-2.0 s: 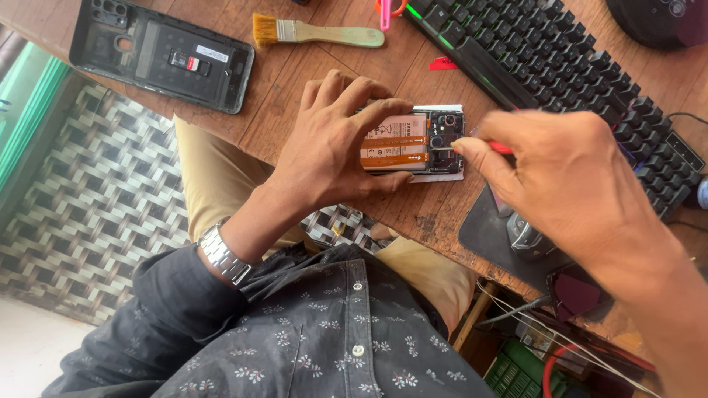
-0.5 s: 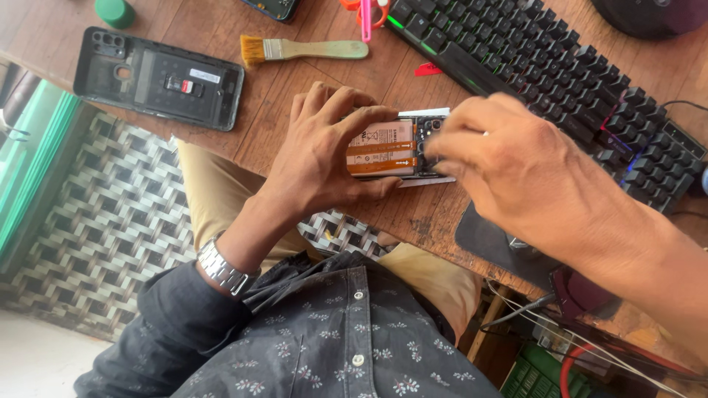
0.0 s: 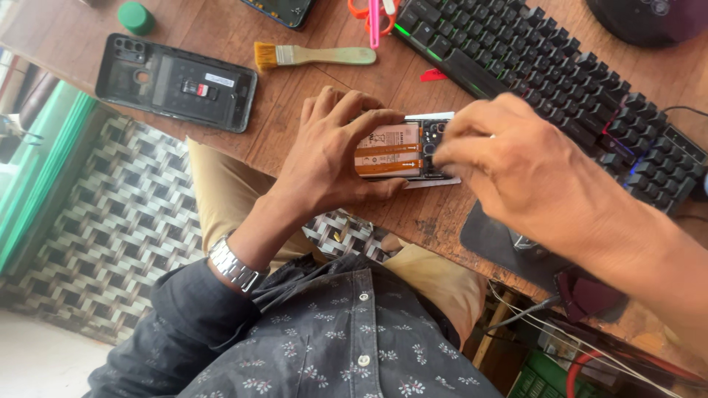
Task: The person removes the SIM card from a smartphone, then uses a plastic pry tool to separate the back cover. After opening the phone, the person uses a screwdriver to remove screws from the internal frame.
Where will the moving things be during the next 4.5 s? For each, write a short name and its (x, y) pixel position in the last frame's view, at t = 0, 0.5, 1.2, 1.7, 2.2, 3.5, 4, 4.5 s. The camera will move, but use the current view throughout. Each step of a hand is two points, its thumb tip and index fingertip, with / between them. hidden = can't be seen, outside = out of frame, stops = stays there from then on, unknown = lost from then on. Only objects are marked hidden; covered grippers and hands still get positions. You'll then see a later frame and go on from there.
opened smartphone with exposed battery: (385, 149) (385, 149) (385, 149) (385, 149) (380, 149) (388, 131) (371, 96) (366, 139)
red and white screwdriver: hidden hidden hidden (492, 148) (519, 170) (515, 202) (517, 196) (484, 174)
left hand: (398, 185)/(399, 118) (397, 185)/(398, 118) (397, 186)/(397, 118) (398, 184)/(397, 116) (384, 187)/(393, 103) (354, 161)/(376, 146) (363, 120)/(349, 80) (370, 130)/(360, 99)
right hand: (454, 170)/(440, 157) (453, 168)/(437, 148) (451, 171)/(438, 157) (479, 157)/(474, 144) (501, 160)/(515, 139) (497, 191)/(508, 176) (500, 186)/(516, 173) (464, 171)/(480, 166)

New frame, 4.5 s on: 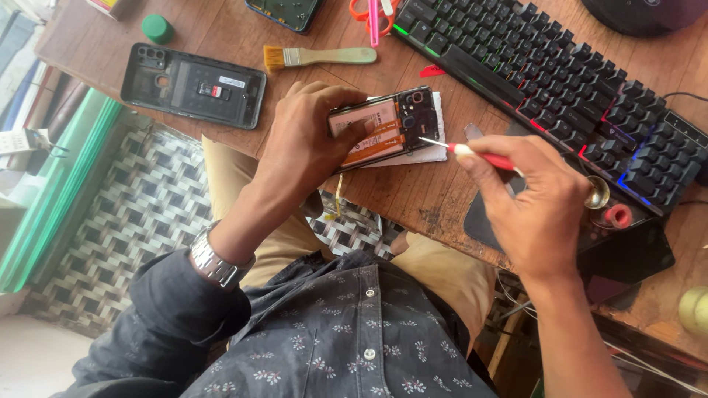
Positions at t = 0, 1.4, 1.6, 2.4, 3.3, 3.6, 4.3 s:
red and white screwdriver: (481, 156) (478, 140) (477, 139) (480, 141) (461, 112) (461, 113) (472, 122)
left hand: (373, 121)/(362, 93) (401, 137)/(407, 97) (401, 137)/(408, 96) (405, 135)/(411, 99) stops
right hand: (462, 154)/(477, 149) (457, 138)/(469, 127) (457, 137)/(469, 126) (459, 140)/(472, 129) (444, 111)/(452, 100) (445, 108)/(454, 106) (470, 117)/(469, 115)

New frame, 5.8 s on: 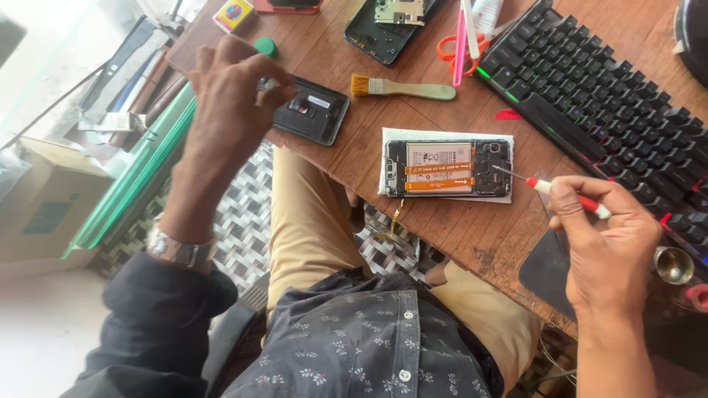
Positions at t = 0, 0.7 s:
left hand: (295, 95)/(290, 85) (466, 174)/(474, 121)
right hand: (556, 187)/(558, 182) (546, 195)/(565, 201)

